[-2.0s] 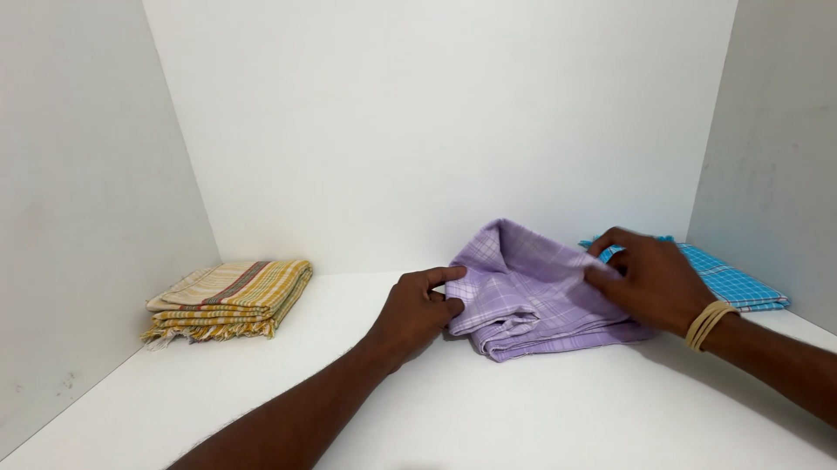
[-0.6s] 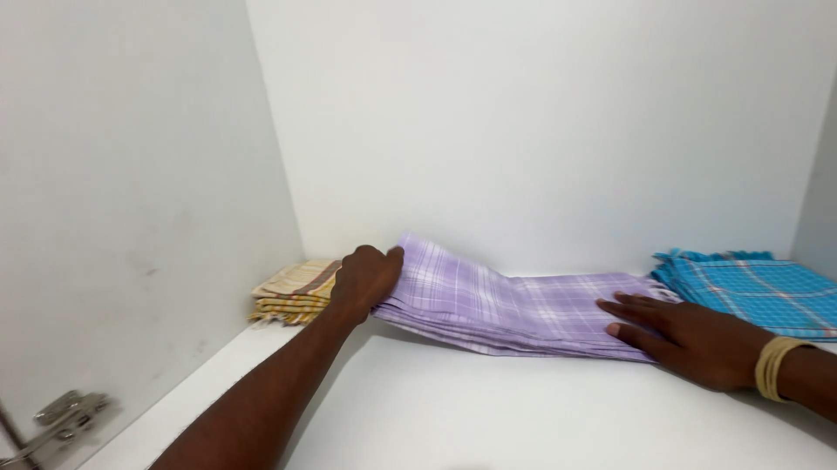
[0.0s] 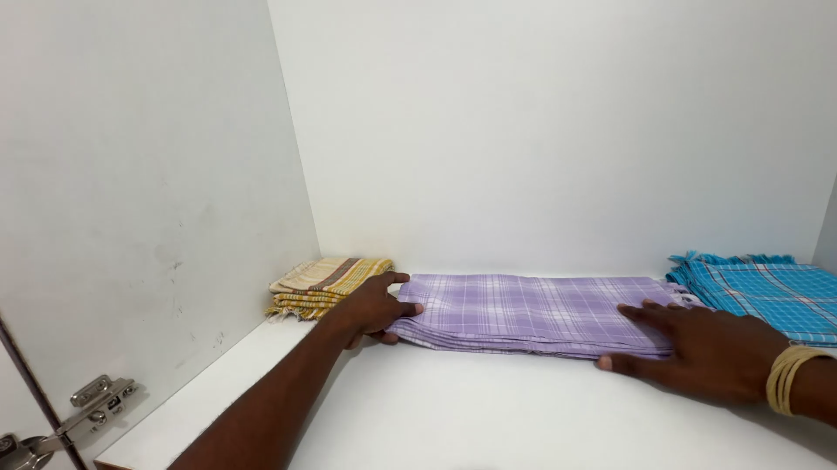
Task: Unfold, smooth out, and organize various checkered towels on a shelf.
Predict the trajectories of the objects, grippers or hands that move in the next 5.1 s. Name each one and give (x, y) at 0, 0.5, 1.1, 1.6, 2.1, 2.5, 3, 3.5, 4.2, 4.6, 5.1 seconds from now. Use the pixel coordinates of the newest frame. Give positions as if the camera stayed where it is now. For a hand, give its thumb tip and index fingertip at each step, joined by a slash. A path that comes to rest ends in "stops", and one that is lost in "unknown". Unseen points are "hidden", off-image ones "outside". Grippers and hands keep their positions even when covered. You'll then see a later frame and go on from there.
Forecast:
purple checkered towel: (530, 313) (539, 318) (550, 321) (569, 328) stops
left hand: (421, 311)/(406, 282) (414, 297)/(397, 283) (430, 290)/(425, 286) (445, 282)/(425, 268) (529, 310)/(505, 294) (551, 325)/(526, 291) (542, 316)/(501, 286) (617, 331)/(572, 296) (501, 312)/(464, 287) (473, 309)/(442, 295) (561, 340)/(543, 306)
right hand: (607, 367)/(633, 314) (607, 365)/(600, 321) (615, 371)/(589, 336) (623, 362)/(593, 339) (599, 322)/(616, 303) (572, 311)/(571, 285) (637, 319)/(648, 293) (625, 322)/(608, 310) (619, 322)/(609, 311) (611, 332)/(600, 313) (602, 361)/(558, 336)

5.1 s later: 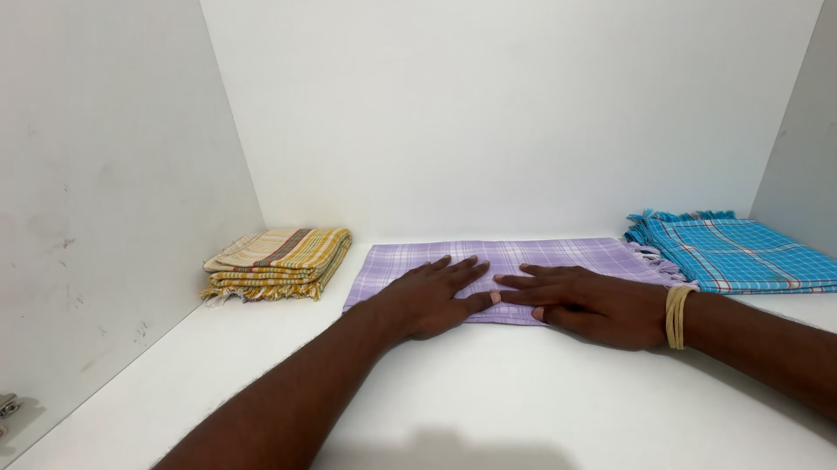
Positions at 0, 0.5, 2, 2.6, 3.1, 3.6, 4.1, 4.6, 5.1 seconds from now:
purple checkered towel: (502, 272) (502, 272) (494, 267) (510, 254) (506, 247) (509, 241) (518, 251) (519, 297) (519, 291)
left hand: (497, 294)/(482, 262) (511, 325)/(485, 282) (467, 289)/(460, 274) (425, 284)/(443, 245) (384, 231)/(363, 235) (370, 207)/(357, 221) (358, 174)/(378, 197) (380, 256)/(371, 268) (410, 257)/(394, 255)
right hand: (535, 312)/(495, 290) (542, 328)/(493, 290) (506, 320)/(496, 272) (589, 254)/(589, 233) (623, 239)/(625, 217) (641, 213)/(626, 209) (663, 176)/(661, 210) (632, 243)/(657, 262) (575, 254)/(565, 238)

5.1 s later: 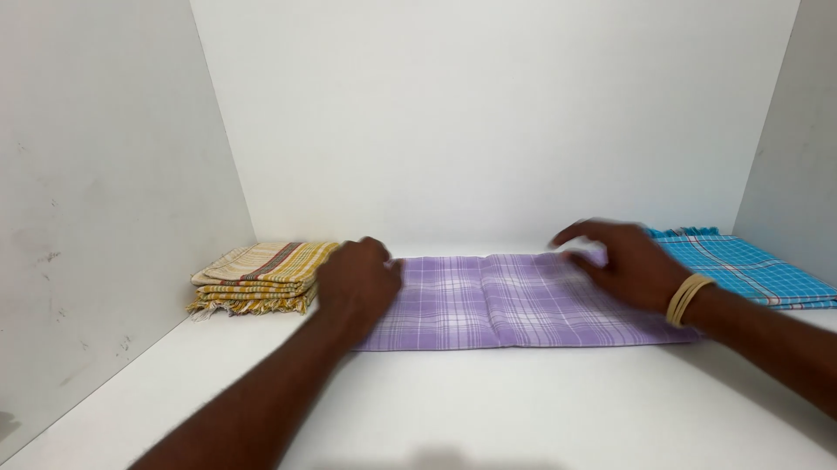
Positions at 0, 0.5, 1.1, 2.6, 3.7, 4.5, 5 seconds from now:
left hand: (399, 265)/(383, 263) (472, 309)/(473, 284) (499, 311)/(501, 277) (513, 306)/(480, 268) (490, 318)/(475, 283) (495, 315)/(477, 281) (501, 310)/(474, 274)
right hand: (561, 261)/(552, 245) (508, 316)/(493, 281) (534, 284)/(538, 256) (533, 290)/(531, 260) (480, 349)/(476, 306) (571, 285)/(575, 255) (522, 306)/(503, 277)

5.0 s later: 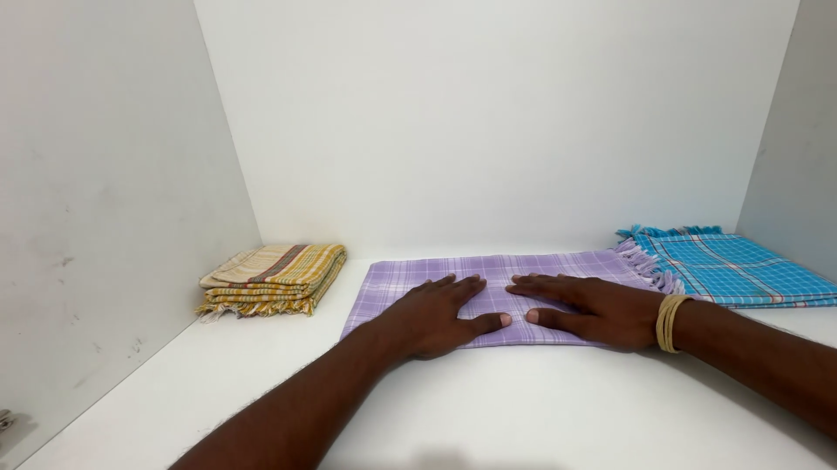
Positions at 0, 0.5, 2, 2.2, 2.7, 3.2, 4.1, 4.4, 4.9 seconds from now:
left hand: (507, 319)/(478, 282) (456, 299)/(429, 269) (483, 300)/(470, 265) (500, 298)/(489, 283) (503, 299)/(492, 285) (506, 315)/(491, 278) (516, 340)/(489, 283) (518, 346)/(490, 285) (509, 347)/(506, 305)
right hand: (529, 314)/(508, 285) (524, 316)/(503, 288) (507, 347)/(483, 300) (495, 369)/(468, 333) (503, 344)/(491, 327) (504, 351)/(484, 321) (548, 316)/(512, 293) (545, 306)/(528, 275) (545, 318)/(540, 281)

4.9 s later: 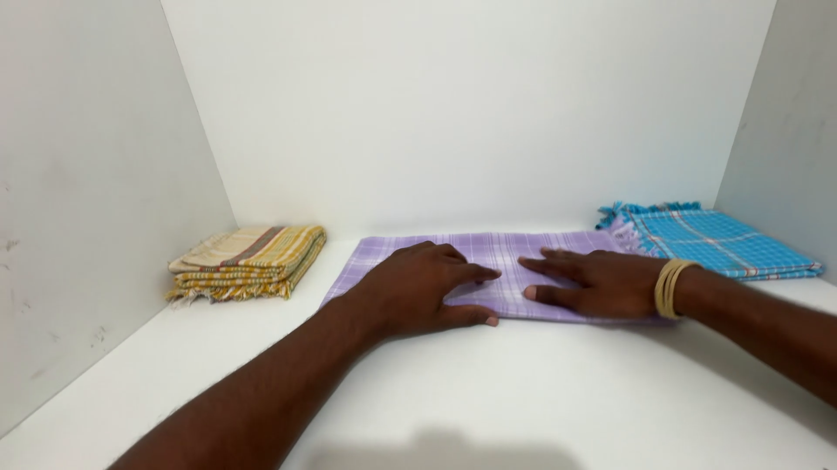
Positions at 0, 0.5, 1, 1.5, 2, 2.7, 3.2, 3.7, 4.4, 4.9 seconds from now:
purple checkered towel: (507, 272) (548, 310) (551, 307) (600, 319) (630, 315) (623, 320) (626, 323) (623, 318) (616, 321) (593, 319)
left hand: (495, 324)/(492, 281) (481, 338)/(471, 298) (501, 374)/(491, 309) (522, 351)/(517, 302) (552, 301)/(524, 276) (619, 270)/(590, 251) (597, 265)/(597, 255) (610, 264)/(601, 256) (601, 269)/(563, 234) (493, 272)/(494, 248)
right hand: (532, 294)/(527, 256) (532, 287)/(613, 300) (524, 256)/(534, 225) (617, 283)/(656, 278) (616, 257)/(661, 264) (628, 188)/(625, 223) (628, 235)/(618, 236) (619, 248)/(626, 235) (605, 217)/(593, 220) (585, 271)/(586, 244)

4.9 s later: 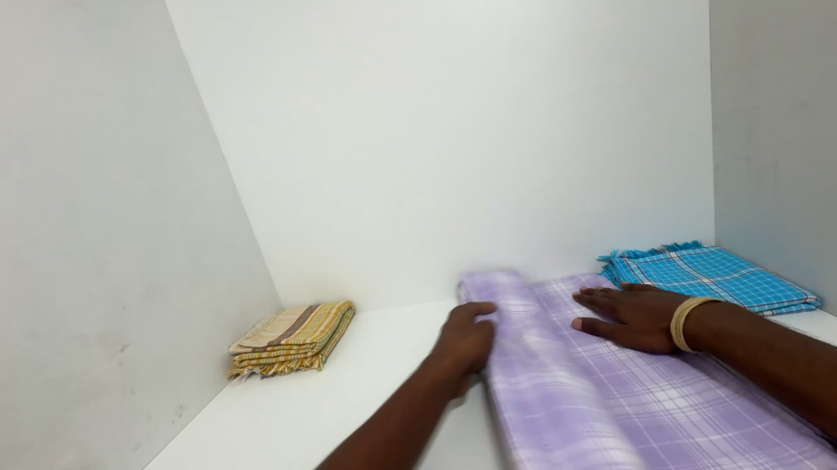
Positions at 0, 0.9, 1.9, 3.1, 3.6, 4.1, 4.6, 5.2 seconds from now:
purple checkered towel: (588, 371) (519, 390) (483, 390) (482, 363) stops
left hand: (488, 333)/(490, 310) (402, 401)/(364, 338) outside/(312, 410) (440, 327)/(441, 318) (456, 315)/(443, 299) (453, 311)/(445, 314) (455, 308)/(444, 298) (460, 309)/(439, 297)
right hand: (577, 323)/(579, 294) (550, 330)/(586, 301) (519, 346)/(519, 316) (527, 340)/(526, 315) (528, 337)/(533, 304) (508, 298)/(526, 289) (472, 305)/(479, 288) (535, 294)/(552, 273)

